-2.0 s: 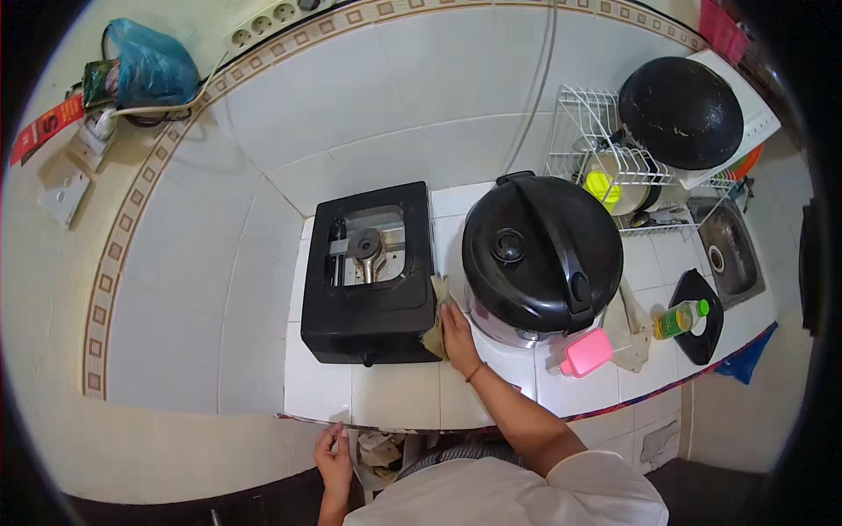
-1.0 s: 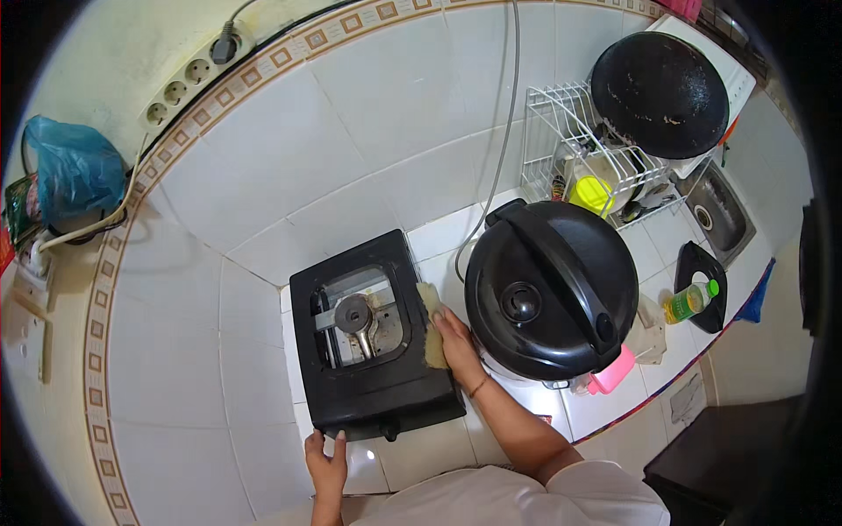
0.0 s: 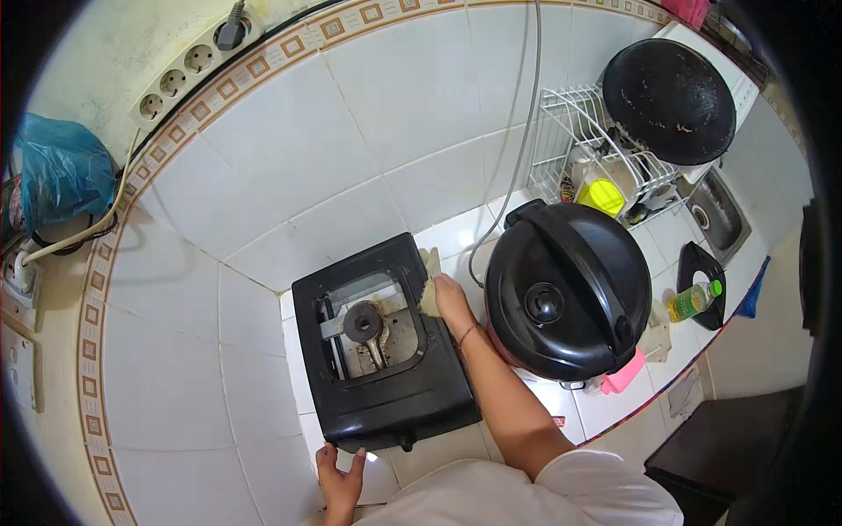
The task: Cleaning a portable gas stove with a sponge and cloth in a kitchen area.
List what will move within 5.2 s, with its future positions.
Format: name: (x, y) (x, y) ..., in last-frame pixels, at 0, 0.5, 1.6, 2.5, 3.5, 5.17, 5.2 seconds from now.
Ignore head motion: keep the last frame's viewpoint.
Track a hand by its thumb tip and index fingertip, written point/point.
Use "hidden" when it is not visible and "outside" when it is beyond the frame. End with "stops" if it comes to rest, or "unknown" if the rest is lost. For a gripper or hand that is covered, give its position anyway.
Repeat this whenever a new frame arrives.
yellow-green cleaning cloth: (430, 287) (468, 402) (437, 357) (407, 383) (379, 254) (357, 413) (361, 414)
left hand: (362, 453)/(338, 447) (363, 454)/(338, 447) (371, 449)/(341, 439) (378, 444)/(344, 430) (378, 448)/(346, 434) (360, 479)/(342, 467) (359, 481)/(341, 469)
right hand: (436, 273)/(425, 280) (471, 371)/(460, 366) (449, 375)/(444, 347) (415, 401)/(394, 386) (384, 255)/(373, 250) (368, 439)/(345, 438) (373, 440)/(352, 440)

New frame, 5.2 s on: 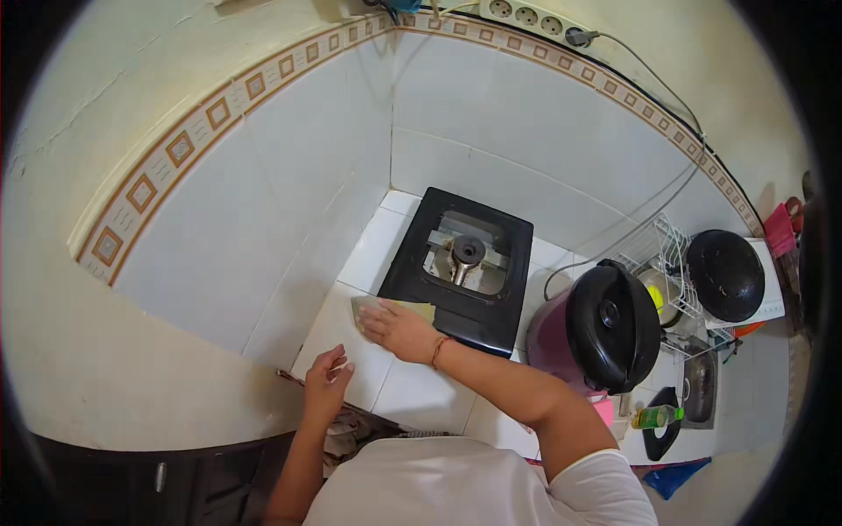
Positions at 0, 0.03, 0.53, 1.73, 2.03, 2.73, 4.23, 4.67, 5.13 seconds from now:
yellow-green cleaning cloth: (399, 312) (399, 316) (396, 328) (462, 374) (463, 328) (493, 360) (521, 230) (429, 197) (421, 240)
left hand: (350, 367)/(340, 348) (348, 369)/(338, 349) (323, 384)/(314, 369) (332, 385)/(324, 367) (341, 373)/(337, 357) (369, 340)/(353, 310) (382, 353)/(365, 315) (389, 353)/(370, 313) (384, 347)/(367, 313)
right hand: (387, 338)/(369, 325) (388, 344)/(370, 331) (388, 352)/(376, 344) (471, 394)/(462, 374) (450, 346)/(454, 321) (509, 344)/(500, 337) (518, 238)/(525, 231) (433, 198)/(433, 198) (388, 264)/(392, 265)

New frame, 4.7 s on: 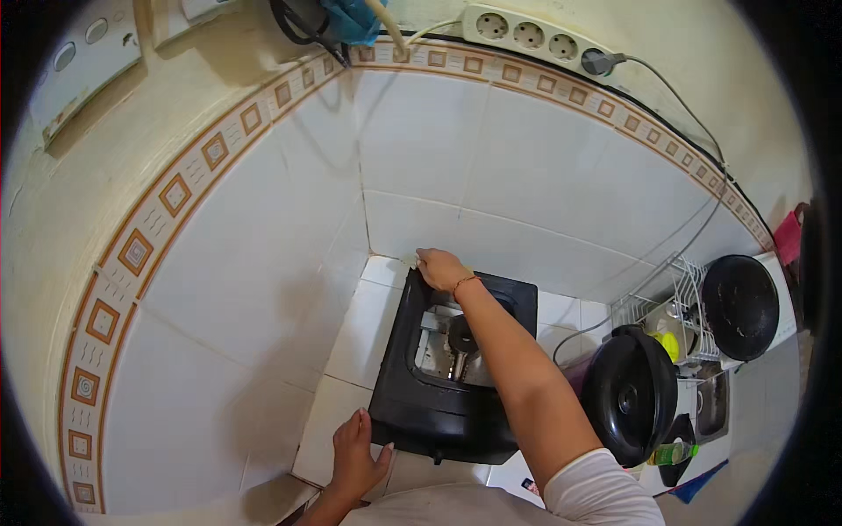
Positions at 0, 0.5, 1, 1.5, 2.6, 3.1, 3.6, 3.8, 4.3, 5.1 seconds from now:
yellow-green cleaning cloth: (413, 260) (410, 314) (401, 402) (358, 412) (416, 395) (438, 430) (471, 444) (452, 452) (508, 427) (514, 368)
left hand: (389, 447)/(364, 410) (383, 442)/(360, 410) (333, 459)/(306, 434) (331, 484)/(307, 462) (336, 484)/(317, 461) (339, 485)/(321, 462) (317, 488)/(298, 466) (324, 482)/(305, 459) (336, 474)/(321, 450) (371, 422)/(357, 400)
right hand: (418, 262)/(418, 259) (377, 347)/(380, 345) (383, 438)/(364, 423) (379, 443)/(361, 431) (426, 425)/(412, 404) (421, 462)/(418, 455) (476, 464)/(459, 449) (449, 471)/(435, 454) (497, 453)/(496, 438) (521, 364)/(524, 349)

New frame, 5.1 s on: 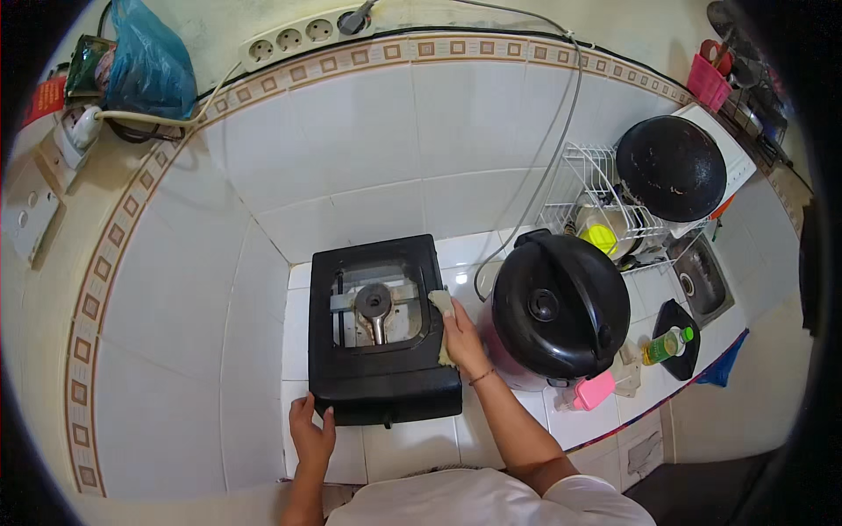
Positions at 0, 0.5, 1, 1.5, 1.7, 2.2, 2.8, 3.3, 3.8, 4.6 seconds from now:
yellow-green cleaning cloth: (443, 318) (438, 282) (462, 408) (432, 368) (458, 436) (613, 457) (680, 424) (705, 362) (703, 308) (685, 260)
left hand: (328, 410)/(310, 394) (339, 410)/(313, 396) (334, 407)/(310, 393) (330, 402)/(307, 388) (343, 411)/(324, 395) (566, 460)/(573, 442) (672, 430)/(669, 413) (707, 357)/(700, 362) (703, 296)/(697, 296) (681, 248)/(680, 248)
right hand: (445, 311)/(449, 297) (448, 266)/(440, 274) (452, 403)/(464, 408) (451, 403)/(436, 377) (472, 435)/(466, 414) (616, 457)/(622, 433) (689, 420)/(688, 409) (713, 366)/(710, 359) (714, 236)/(710, 230) (704, 217)/(697, 212)

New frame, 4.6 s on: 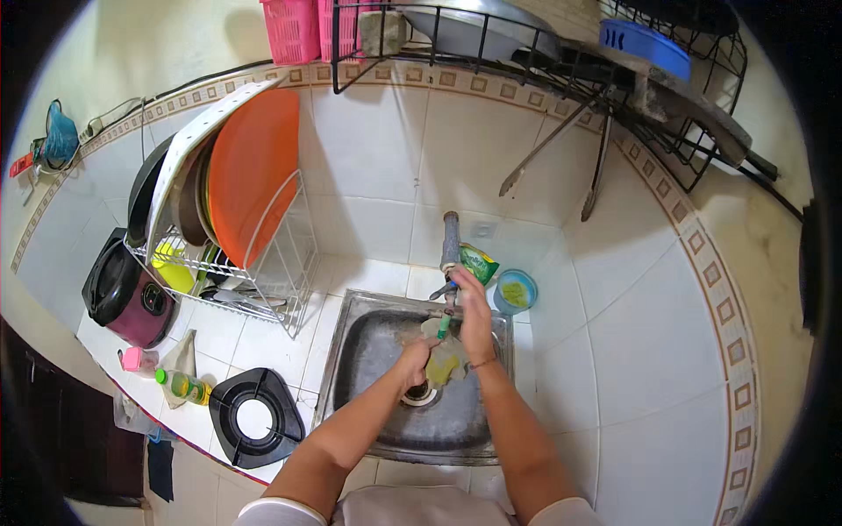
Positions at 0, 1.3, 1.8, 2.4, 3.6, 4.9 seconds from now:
yellow-green cleaning cloth: (443, 355) (429, 363) (435, 371) (441, 380) (427, 364) (428, 362)
left hand: (437, 333)/(445, 334) (426, 339)/(427, 341) (438, 349)/(430, 339) (441, 344)/(446, 347) (420, 340)/(419, 341) (428, 339)/(426, 335)
right hand: (463, 294)/(454, 282) (433, 337)/(426, 337) (443, 334)/(435, 340) (441, 341)/(439, 335) (437, 359)/(435, 343) (436, 355)/(438, 344)

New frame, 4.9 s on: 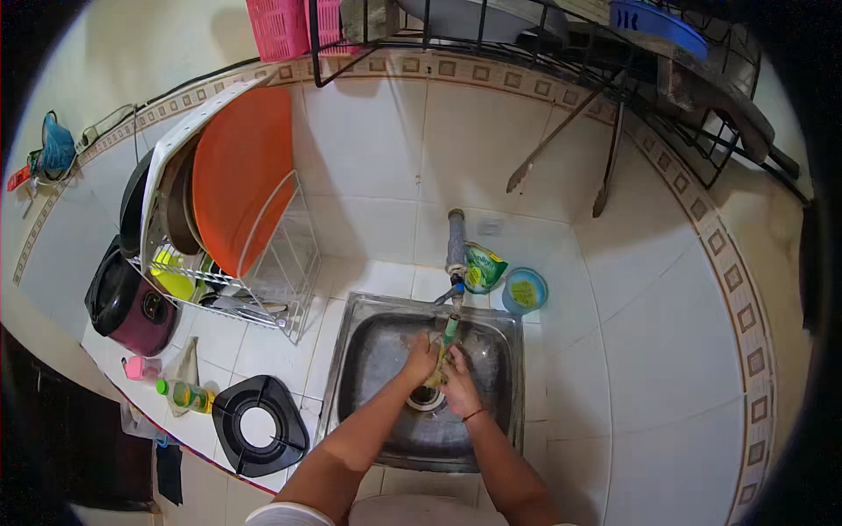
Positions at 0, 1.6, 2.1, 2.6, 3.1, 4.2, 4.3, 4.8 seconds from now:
yellow-green cleaning cloth: (438, 366) (426, 361) (440, 362) (433, 371) (431, 365) (452, 372) (448, 375) (433, 417)
left hand: (439, 341)/(437, 337) (416, 341)/(422, 341) (429, 346)/(441, 351) (429, 352)/(432, 359) (424, 354)/(427, 357) (461, 361)/(465, 360) (456, 366)/(456, 368) (444, 405)/(445, 412)
right hand: (447, 358)/(449, 346) (443, 371)/(446, 359) (453, 355)/(452, 347) (452, 345)/(436, 345) (439, 352)/(439, 347) (453, 291)/(455, 281) (450, 298)/(453, 285) (442, 385)/(428, 385)

